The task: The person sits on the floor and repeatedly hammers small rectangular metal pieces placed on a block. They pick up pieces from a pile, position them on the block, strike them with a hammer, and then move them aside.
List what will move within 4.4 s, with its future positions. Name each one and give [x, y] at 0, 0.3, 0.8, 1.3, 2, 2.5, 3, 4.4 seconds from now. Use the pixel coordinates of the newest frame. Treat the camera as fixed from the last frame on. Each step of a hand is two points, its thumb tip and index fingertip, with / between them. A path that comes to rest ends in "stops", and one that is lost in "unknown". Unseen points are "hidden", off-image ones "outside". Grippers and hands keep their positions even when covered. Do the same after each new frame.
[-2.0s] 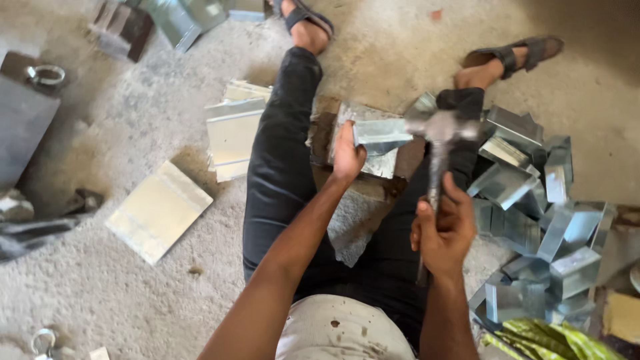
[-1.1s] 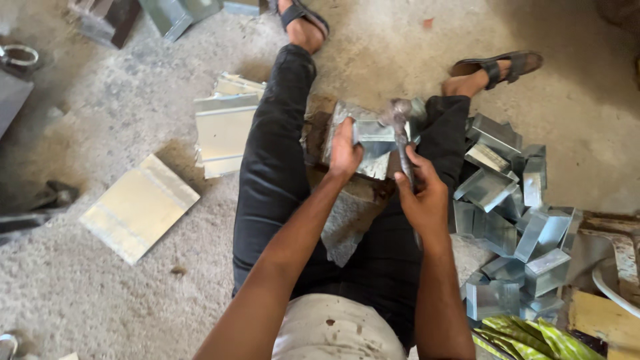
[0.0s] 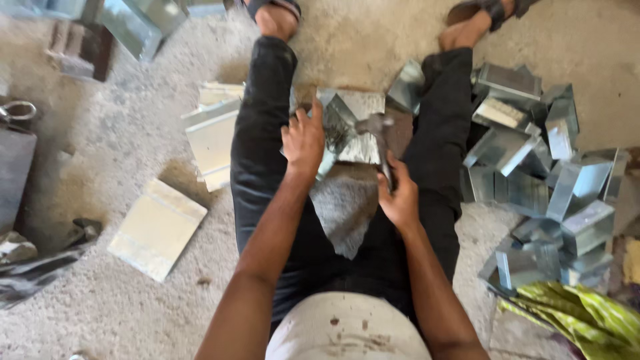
ball-peen hammer: [383, 155] [393, 173] [398, 169] [341, 170] [391, 169] [371, 170] [396, 182] hidden
smudged sheet-metal tray: [335, 130] [326, 132] [348, 109] [353, 113] [332, 110] [329, 136] hidden hidden
green striped cloth: [580, 320] [580, 320] [580, 320] [580, 320] [580, 320] [580, 320] [580, 320] outside
left hand: [312, 124]/[312, 99] [335, 123]/[327, 103] [316, 118]/[313, 109] [318, 120]/[330, 114] [348, 126]/[341, 112] [307, 149]/[294, 133] [205, 116]/[176, 99] [336, 118]/[331, 103]
right hand: [378, 172]/[390, 150] [385, 182]/[396, 164] [393, 190]/[408, 166] [367, 192]/[368, 163] [384, 186]/[400, 163] [367, 185]/[383, 161] [371, 201]/[374, 183] outside

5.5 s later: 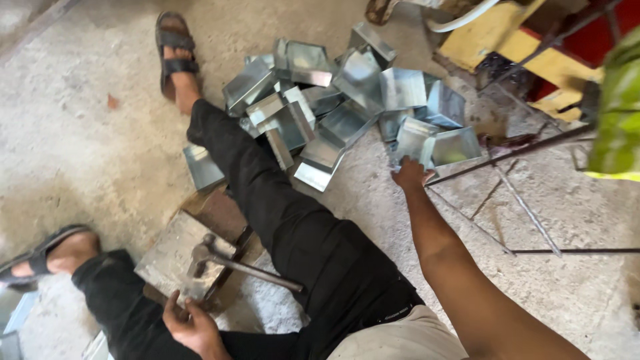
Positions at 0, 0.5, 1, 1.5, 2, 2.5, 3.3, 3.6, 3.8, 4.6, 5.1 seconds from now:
shallow sheet-metal tray: [415, 143] [409, 162] [377, 199] [388, 197] [392, 182] stops
shallow sheet-metal tray: [313, 175] [313, 175] [313, 175] [355, 196] stops
deep sheet-metal tray: [360, 80] [360, 80] [360, 80] [360, 80] [360, 80] [338, 132] [312, 147] stops
shiny sheet-metal tray: [394, 124] [394, 124] [394, 124] [394, 124] [383, 136] [372, 149] [359, 170] [359, 170] [359, 170] [359, 170] hidden
deep sheet-metal tray: [403, 88] [403, 88] [403, 88] [403, 88] [403, 88] [403, 88] [403, 88] [403, 88] [395, 113] [399, 127] [336, 142]
bluish sheet-metal tray: [445, 104] [445, 104] [445, 104] [445, 104] [445, 104] [445, 104] [445, 104] [438, 110] [443, 106] [458, 118] [431, 120]
shiny sheet-metal tray: hidden hidden hidden hidden hidden [420, 93] [420, 93] [420, 93] [420, 93] [430, 115] [358, 160]
left hand: [188, 300]/[176, 294] [183, 310]/[172, 304] [185, 311]/[174, 305] [187, 310]/[176, 304] [190, 305]/[178, 299] [197, 301]/[184, 295] [175, 317]/[164, 311] [171, 316]/[160, 310] [170, 313]/[161, 308] [179, 307]/[169, 301] [172, 303]/[162, 298]
right hand: [390, 170]/[401, 159] [356, 182]/[361, 176] [355, 206]/[374, 206] [361, 195]/[369, 197] [362, 122]/[374, 99] [345, 162]/[346, 162] [396, 135]/[410, 122] [406, 135]/[415, 126] [403, 123]/[417, 106] [424, 134]/[433, 137] [340, 176]/[342, 181]

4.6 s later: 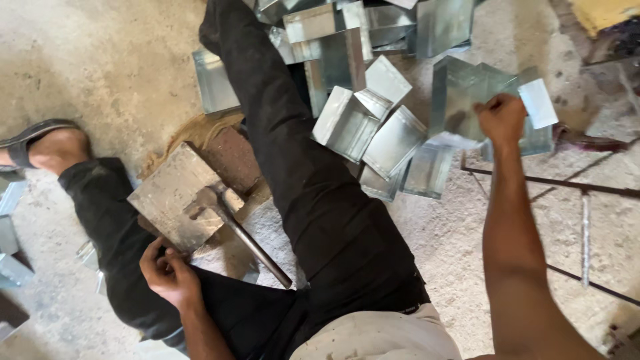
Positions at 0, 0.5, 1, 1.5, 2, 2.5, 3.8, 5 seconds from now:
ball-peen hammer: [238, 231] [238, 231] [238, 231] [238, 231] [238, 231] [238, 231] [268, 163] [255, 162]
deep sheet-metal tray: [455, 100] [374, 119] [374, 119] [374, 119] [374, 119] hidden hidden hidden
bluish sheet-metal tray: [530, 100] [495, 94] [505, 96] [493, 54] [493, 54] [493, 54] hidden hidden
shiny sheet-metal tray: [530, 142] [530, 142] [530, 142] [528, 114] [510, 100] [406, 122] hidden hidden
shiny sheet-metal tray: [493, 85] [391, 129] [404, 145] [404, 145] [404, 145] [404, 145] hidden hidden
left hand: [168, 248]/[158, 241] [161, 245]/[151, 238] [160, 245]/[151, 239] [167, 243]/[159, 235] [175, 243]/[166, 235] [196, 220]/[186, 211] [195, 163]/[178, 148] [203, 144]/[212, 122]
right hand: [476, 106]/[485, 112] [363, 139]/[364, 146] [495, 92]/[520, 103] [494, 92]/[534, 91] [494, 82]/[504, 82] [425, 101]/[434, 97] [277, 171]/[276, 166] [267, 157]/[249, 133]

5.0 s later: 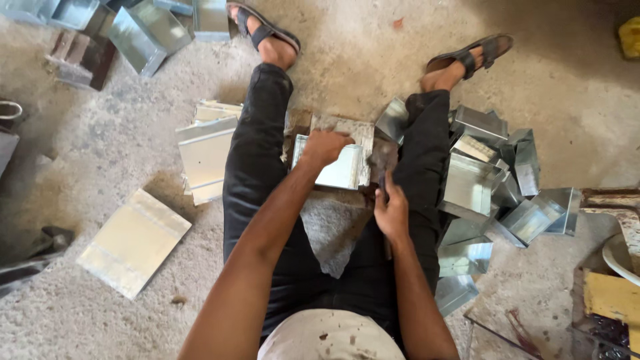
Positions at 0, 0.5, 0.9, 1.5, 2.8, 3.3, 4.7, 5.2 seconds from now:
ball-peen hammer: [384, 185] [462, 171] [411, 158] [393, 166] [328, 172] [382, 170] [383, 197] [383, 212]
rectangular sheet-metal tray: [328, 162] [333, 153] [331, 151] [333, 152] [355, 149] [315, 165] [323, 166] [357, 137]
left hand: [340, 143]/[357, 139] [352, 144]/[351, 140] [350, 143]/[348, 141] [354, 143]/[353, 140] [335, 162]/[328, 145] [335, 146]/[335, 143] [355, 145]/[334, 153] [326, 144]/[327, 141]
right hand: [381, 190]/[393, 168] [437, 190]/[466, 166] [402, 170]/[416, 145] [396, 174]/[410, 151] [337, 190]/[343, 158] [381, 185]/[397, 156] [381, 206]/[393, 187] [384, 238]/[400, 210]

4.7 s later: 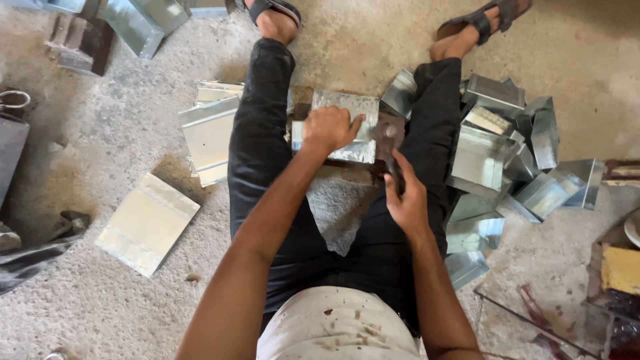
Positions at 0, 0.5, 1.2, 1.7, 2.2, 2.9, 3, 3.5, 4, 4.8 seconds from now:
ball-peen hammer: [393, 165] [398, 180] [356, 150] [375, 169] [380, 156] [377, 181] [376, 181] [378, 153] [425, 152] [398, 152]
rectangular sheet-metal tray: [330, 138] [364, 107] [365, 109] [310, 123] [332, 141] [316, 124] [329, 139] [327, 147] [331, 134] [328, 139]
left hand: [363, 115]/[342, 124] [333, 116]/[334, 113] [329, 114]/[336, 123] [342, 131]/[336, 129] [306, 136]/[299, 124] [336, 115]/[347, 103] [338, 122]/[351, 110] [335, 128]/[352, 117] [348, 123]/[349, 119] [347, 121]/[346, 123]
right hand: [391, 176]/[402, 156] [394, 207]/[411, 179] [358, 167]/[362, 140] [369, 176]/[381, 156] [375, 166]/[387, 144] [370, 184]/[382, 163] [370, 182]/[382, 160] [374, 155]/[383, 134] [416, 170]/[433, 144] [393, 157]/[402, 132]

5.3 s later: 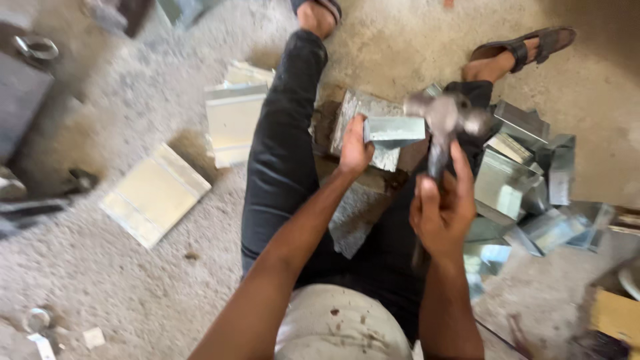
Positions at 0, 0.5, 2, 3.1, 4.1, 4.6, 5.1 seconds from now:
ball-peen hammer: [438, 155] [389, 146] [485, 188] [400, 176] [427, 178] [402, 188] [391, 182]
rectangular sheet-metal tray: [394, 132] [395, 130] [363, 133] [395, 129] [351, 112] [363, 147] [302, 57]
left hand: [365, 140]/[367, 121] [367, 140]/[365, 117] [398, 119]/[378, 129] [360, 119]/[364, 127] [376, 134]/[372, 133] [347, 137]/[338, 117] [290, 96]/[280, 92]
right hand: [423, 181]/[448, 146] [388, 161]/[400, 127] [461, 202]/[496, 181] [400, 191]/[415, 158] [413, 189]/[431, 167] [395, 189]/[407, 172] [382, 189]/[396, 168]

